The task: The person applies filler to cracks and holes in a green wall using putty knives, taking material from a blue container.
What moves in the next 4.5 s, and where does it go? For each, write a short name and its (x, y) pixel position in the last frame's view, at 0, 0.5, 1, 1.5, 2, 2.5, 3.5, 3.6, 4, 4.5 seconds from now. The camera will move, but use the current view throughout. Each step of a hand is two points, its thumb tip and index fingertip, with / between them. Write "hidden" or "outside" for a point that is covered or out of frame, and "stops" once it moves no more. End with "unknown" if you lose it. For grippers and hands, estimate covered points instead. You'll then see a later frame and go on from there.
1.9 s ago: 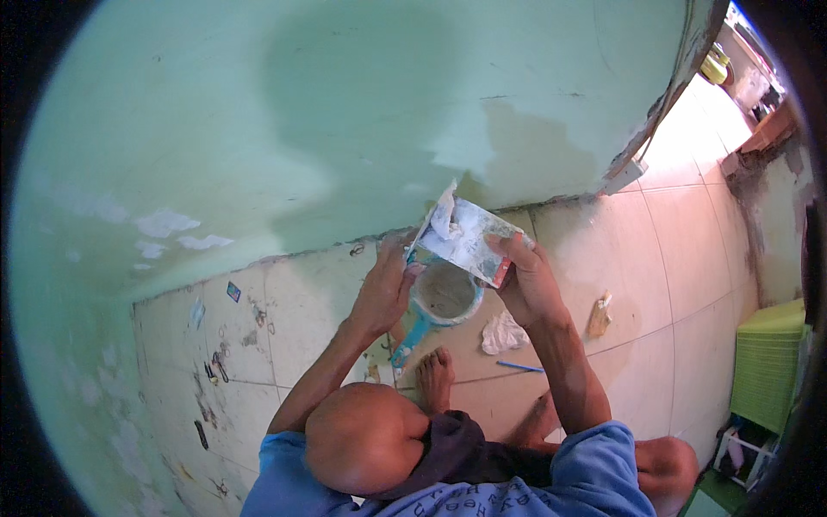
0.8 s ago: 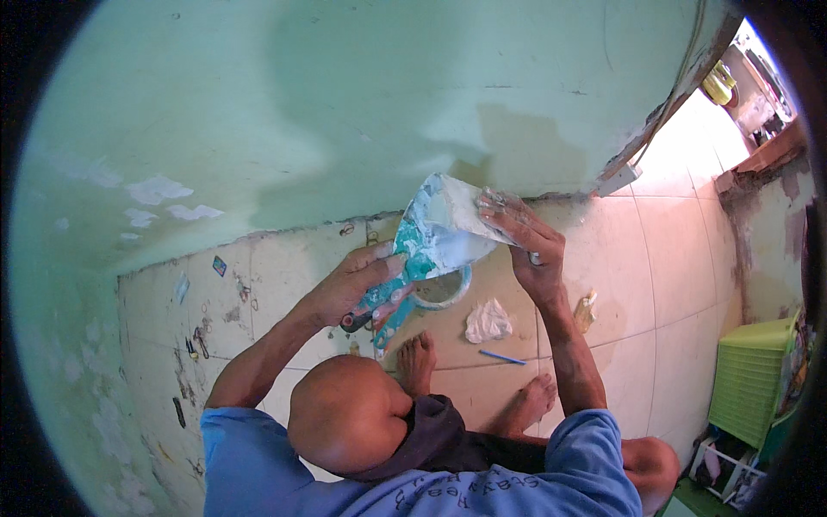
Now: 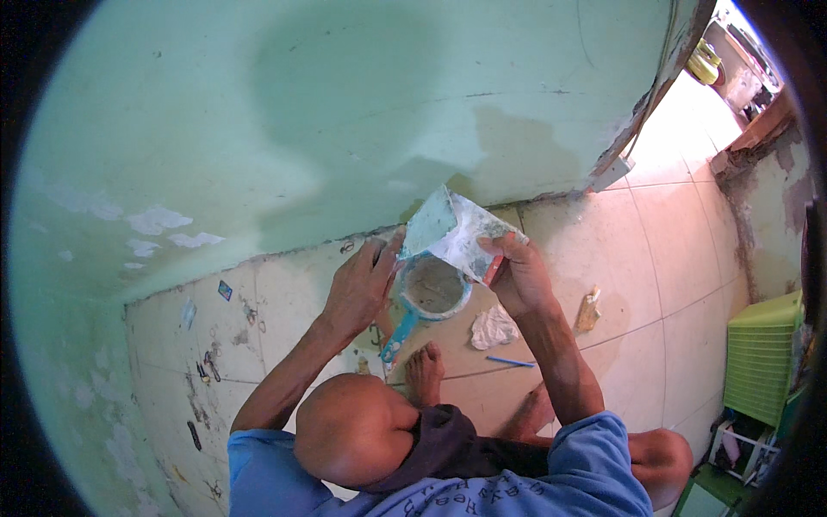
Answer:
putty knife with teal handle: (416, 238) (410, 257) (403, 238) (397, 233) (354, 200) (338, 190) (361, 184) (358, 183) (352, 179) (362, 181)
rectangular scraper with red edge: (476, 239) (502, 204) (505, 224) (460, 224) (556, 202) (597, 193) (588, 168) (577, 169) (599, 162) (581, 161)
left hand: (396, 270)/(396, 234) (391, 276)/(395, 287) (384, 258)/(393, 269) (392, 252)/(399, 265) (341, 230)/(350, 239) (329, 237)/(333, 230) (361, 232)/(355, 219) (357, 230)/(351, 219) (350, 230)/(347, 219) (359, 232)/(356, 221)
right hand: (488, 238)/(487, 239) (514, 227)/(510, 197) (520, 239)/(511, 219) (476, 270)/(454, 234) (562, 213)/(565, 202) (588, 198)/(600, 188) (572, 182)/(597, 162) (565, 181)/(589, 160) (582, 174)/(611, 156) (566, 173)/(596, 150)

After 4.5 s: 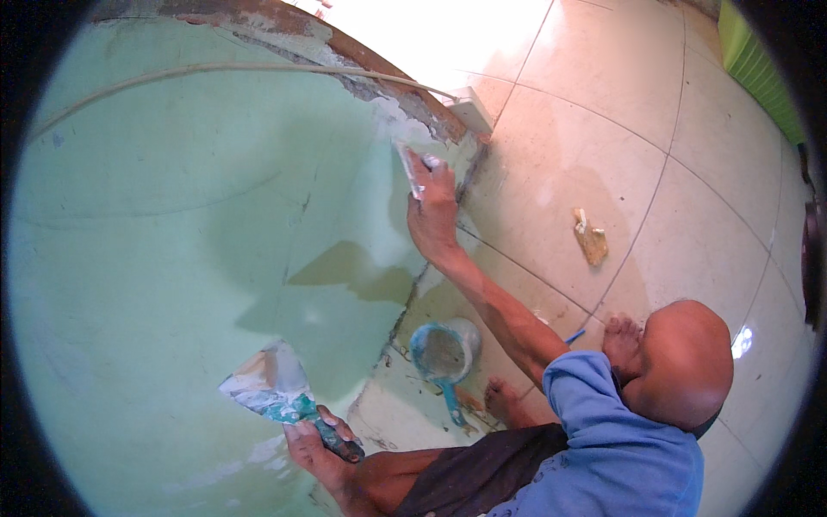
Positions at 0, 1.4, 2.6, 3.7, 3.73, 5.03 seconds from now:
rectangular scraper with red edge: (413, 169) (428, 181) (453, 149) (444, 163) (441, 164) (342, 192)
left hand: (297, 422)/(301, 409) (300, 423)/(309, 416) (306, 419)/(310, 408) (301, 422)/(304, 409) (301, 422)/(305, 408) (310, 413)/(317, 402)
right hand: (419, 190)/(409, 148) (421, 192)/(418, 154) (439, 173)/(454, 147) (437, 191)/(458, 151) (434, 191)/(456, 151) (354, 217)/(356, 192)

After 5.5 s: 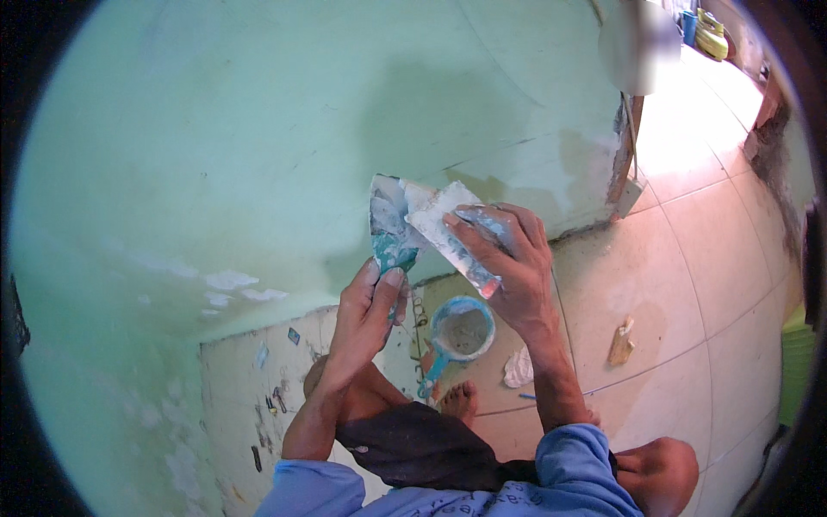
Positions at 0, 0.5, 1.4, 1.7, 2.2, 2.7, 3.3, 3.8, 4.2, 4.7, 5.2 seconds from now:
putty knife with teal handle: (393, 235) (358, 224) (367, 226) (369, 223) (365, 226) (367, 230) (364, 233) stops
rectangular scraper with red edge: (459, 233) (599, 199) (566, 150) (603, 139) (570, 153) (630, 155) (627, 149) (625, 150) (622, 151) (609, 158) (606, 190)
left hand: (396, 269)/(407, 274) (358, 255)/(370, 261) (364, 260)/(375, 262) (364, 259)/(375, 263) (365, 259)/(375, 267) (367, 261)/(377, 267) (362, 264)/(375, 265) (362, 265)/(373, 264) (362, 265)/(373, 266) (358, 266)/(368, 268) (356, 266)/(367, 271)
right hand: (469, 260)/(455, 221) (583, 221)/(585, 202) (555, 170)/(589, 135) (578, 159)/(614, 131) (567, 173)/(590, 140) (629, 170)/(633, 146) (625, 166)/(631, 137) (620, 170)/(629, 138) (614, 172)/(627, 140) (598, 182)/(616, 147) (601, 203)/(614, 176)

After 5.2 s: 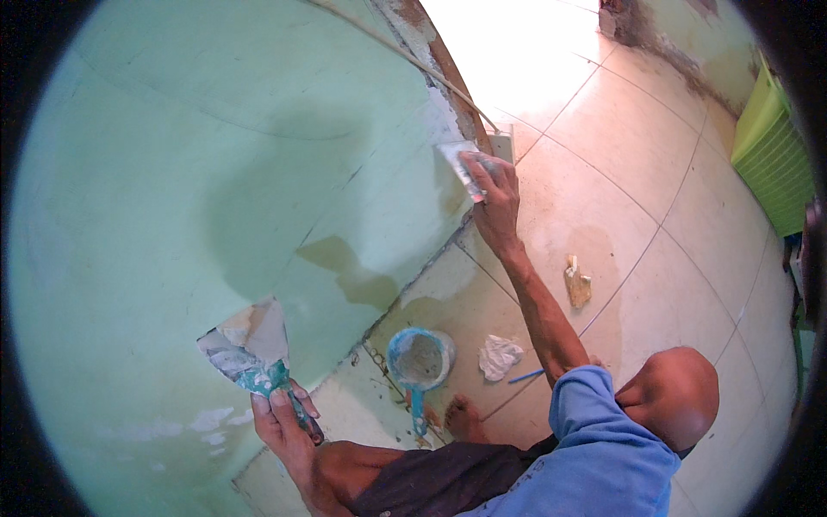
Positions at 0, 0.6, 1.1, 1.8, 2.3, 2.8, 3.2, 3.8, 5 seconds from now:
putty knife with teal handle: (257, 361) (255, 360) (256, 365) (256, 362) (255, 361) (259, 366) (299, 352) (320, 348) (248, 219)
rectangular scraper with red edge: (467, 168) (441, 133) (422, 142) (421, 130) (451, 154) (444, 162) (391, 243) (417, 244) (482, 190)
left hand: (271, 390)/(284, 386) (270, 390)/(282, 388) (270, 396)/(281, 391) (271, 391)/(284, 391) (268, 391)/(284, 387) (277, 391)/(286, 384) (298, 382)/(317, 375) (321, 384)/(336, 381) (275, 251)/(255, 220)
right hand: (471, 182)/(464, 151) (431, 158)/(464, 122) (417, 174)/(444, 125) (437, 152)/(417, 123) (463, 173)/(447, 147) (464, 188)/(449, 156) (395, 262)/(376, 237) (421, 263)/(395, 246) (487, 211)/(481, 194)

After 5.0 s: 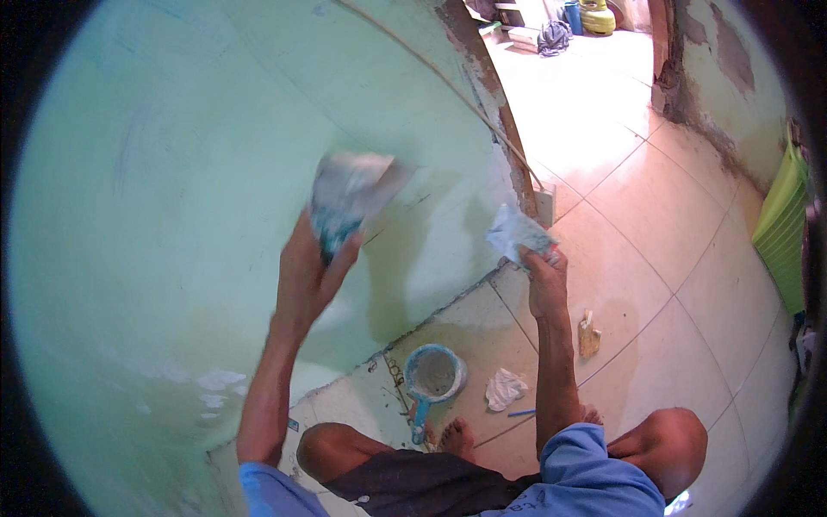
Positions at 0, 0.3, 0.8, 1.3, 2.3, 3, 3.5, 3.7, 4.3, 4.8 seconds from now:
putty knife with teal handle: (342, 207) (450, 73) (473, 46) (460, 28) (463, 30) (457, 33) (462, 28) (454, 31) (473, 37) (467, 36)
rectangular scraper with red edge: (519, 235) (524, 229) (512, 201) (490, 156) (481, 152) (473, 170) (474, 133) (442, 166) (556, 149) (527, 75)
left hand: (357, 236)/(347, 210) (432, 100)/(430, 68) (461, 75)/(451, 55) (458, 59)/(438, 45) (457, 59)/(441, 46) (451, 60)/(434, 47) (453, 58)/(439, 46) (449, 57)/(436, 49) (465, 67)/(458, 51) (460, 66)/(452, 59)
right hand: (520, 253)/(518, 238) (520, 244)/(518, 233) (507, 222)/(515, 188) (484, 175)/(498, 139) (464, 172)/(494, 136) (469, 187)/(479, 151) (458, 156)/(483, 119) (434, 179)/(461, 138) (543, 159)/(555, 126) (536, 101)/(524, 62)

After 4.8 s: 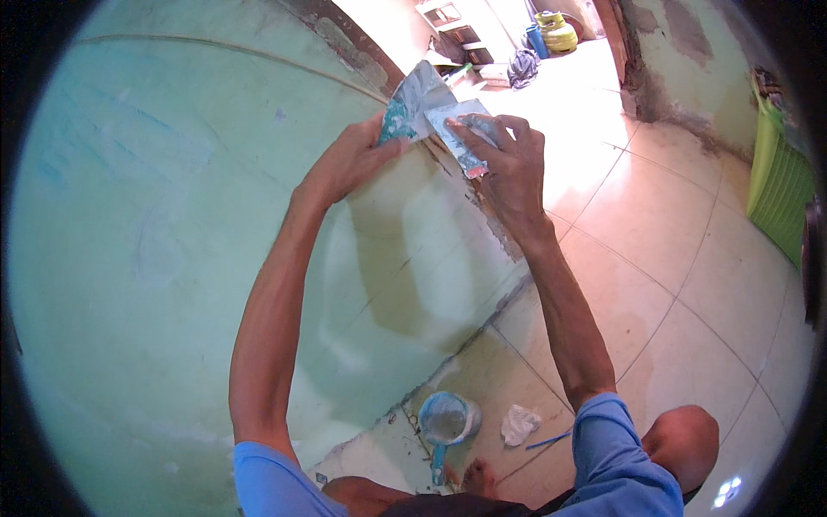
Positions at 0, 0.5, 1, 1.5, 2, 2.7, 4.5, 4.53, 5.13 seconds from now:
putty knife with teal handle: (408, 110) (396, 84) (383, 82) stops
rectangular scraper with red edge: (465, 134) (464, 180) (436, 198) (456, 186) (481, 205) (435, 186) (422, 160) (420, 159) (411, 164)
left hand: (405, 141)/(401, 134) (397, 114)/(391, 114) (383, 109)/(376, 103) (384, 112)/(379, 102) stops
right hand: (480, 155)/(457, 124) (472, 194)/(468, 162) (428, 218)/(438, 183) (446, 208)/(457, 176) (473, 228)/(481, 198) (426, 207)/(429, 171) (417, 182)/(429, 151) (414, 179)/(429, 148) (410, 192)/(412, 152)

